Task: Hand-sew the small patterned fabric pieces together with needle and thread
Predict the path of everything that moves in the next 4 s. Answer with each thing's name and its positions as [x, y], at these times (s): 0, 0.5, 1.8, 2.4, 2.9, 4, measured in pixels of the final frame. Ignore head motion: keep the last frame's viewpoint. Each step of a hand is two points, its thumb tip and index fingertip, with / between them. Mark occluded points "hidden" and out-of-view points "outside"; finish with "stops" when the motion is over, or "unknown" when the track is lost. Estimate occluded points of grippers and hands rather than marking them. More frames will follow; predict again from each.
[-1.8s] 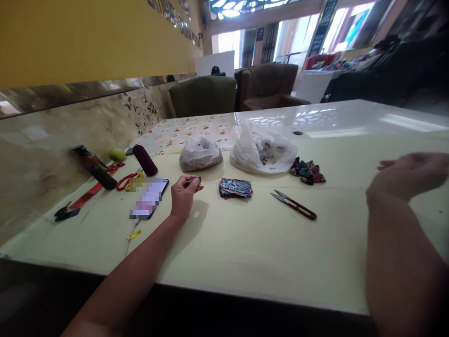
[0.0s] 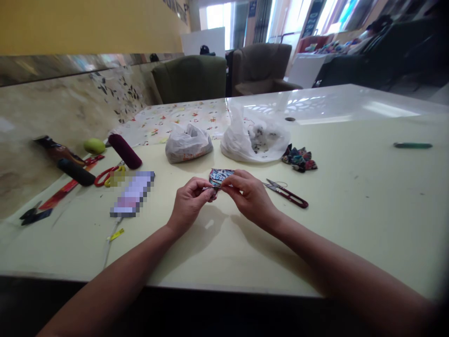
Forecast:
small folded patterned fabric piece: [213, 194] [213, 193] [215, 197] [217, 196] [218, 199] [192, 176]
sewing needle with thread: [218, 188] [218, 189] [219, 191] [219, 189] [217, 192] [329, 124]
left hand: [215, 190]/[213, 190] [214, 191]/[215, 191] [214, 193]/[214, 192] [215, 193]/[215, 193] [221, 195]/[217, 196] [192, 173]/[190, 174]
right hand: [224, 186]/[224, 192] [225, 188]/[226, 196] [223, 189]/[222, 195] [224, 188]/[224, 193] [220, 192]/[218, 197] [319, 124]/[335, 123]

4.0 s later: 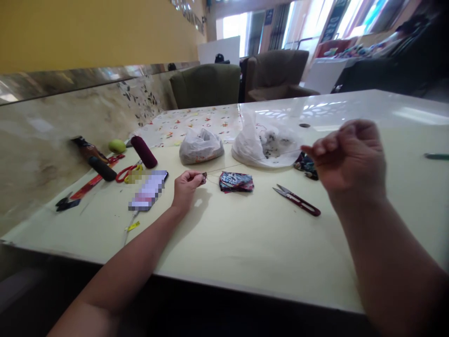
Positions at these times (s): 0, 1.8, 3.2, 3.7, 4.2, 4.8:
small folded patterned fabric piece: [203, 177] [212, 181] [227, 195] stops
sewing needle with thread: [344, 131] hidden [234, 188] [231, 192] [234, 189] [234, 189]
left hand: [204, 174]/[202, 174] [210, 178]/[209, 178] [226, 191]/[225, 193] stops

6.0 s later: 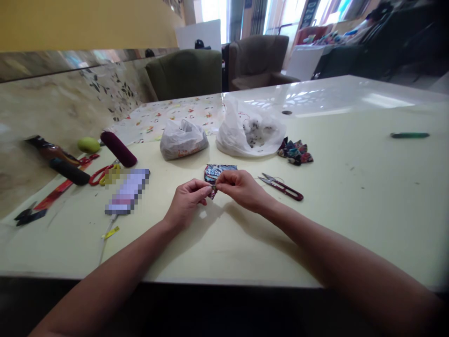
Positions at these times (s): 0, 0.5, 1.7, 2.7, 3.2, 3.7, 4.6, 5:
right hand: [217, 186]/[217, 191] [222, 177]/[223, 182] [218, 186]/[217, 194] [215, 184]/[216, 189] [216, 184]/[213, 189] [218, 186]/[214, 190] [216, 189]/[215, 192] [213, 190]/[213, 196]

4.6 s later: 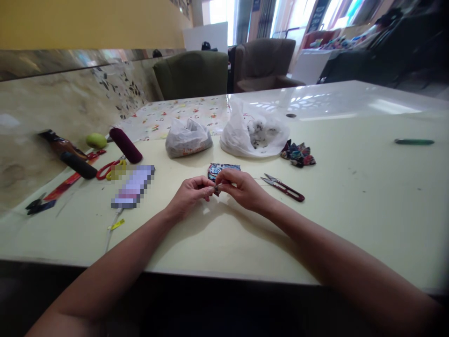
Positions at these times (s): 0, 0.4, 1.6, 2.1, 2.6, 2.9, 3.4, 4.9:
small folded patterned fabric piece: [216, 190] [212, 190] [191, 171] [182, 167] [204, 178] [215, 188] stops
sewing needle with thread: [217, 186] [212, 185] [383, 105] [311, 126] [264, 140] [220, 180] [295, 138] [222, 176]
left hand: [216, 190]/[215, 189] [218, 189]/[215, 190] [190, 166]/[188, 169] [181, 164]/[179, 165] [202, 172]/[201, 173] [214, 183]/[214, 184] [212, 180]/[210, 181] [212, 180]/[210, 182]
right hand: [219, 186]/[218, 190] [216, 187]/[216, 193] [363, 106]/[384, 101] unknown

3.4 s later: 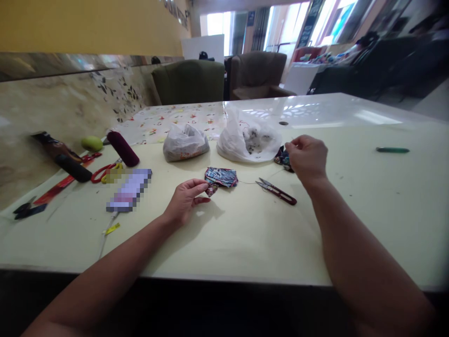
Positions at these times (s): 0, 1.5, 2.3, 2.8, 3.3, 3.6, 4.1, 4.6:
sewing needle with thread: [287, 145] [219, 180] [214, 188] [215, 184] stops
right hand: [286, 145]/[286, 150] [223, 179]/[224, 186] [214, 189]/[214, 194] [214, 186]/[216, 191] stops

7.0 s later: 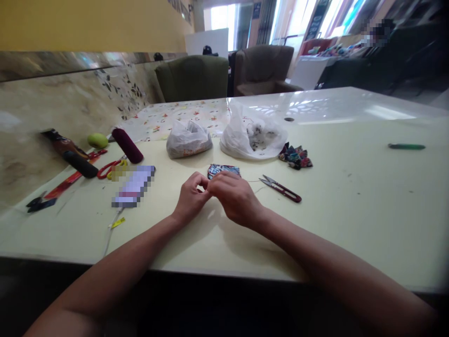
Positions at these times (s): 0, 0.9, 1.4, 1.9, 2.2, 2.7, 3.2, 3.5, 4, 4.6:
small folded patterned fabric piece: [208, 190] [192, 171] [174, 164] [199, 172] [212, 183] [213, 184] [214, 187] [213, 185] [211, 184] [209, 183]
sewing needle with thread: hidden [387, 120] [319, 131] [262, 141] [217, 178] [223, 175] [219, 180] [221, 179] [221, 172] [229, 166]
left hand: [216, 190]/[210, 192] [190, 168]/[188, 169] [172, 162]/[171, 162] [195, 169]/[194, 169] [209, 179]/[209, 179] [210, 180]/[210, 180] [213, 182]/[212, 183] [210, 181]/[210, 181] stops
right hand: [214, 189]/[212, 199] [369, 125]/[393, 113] unknown

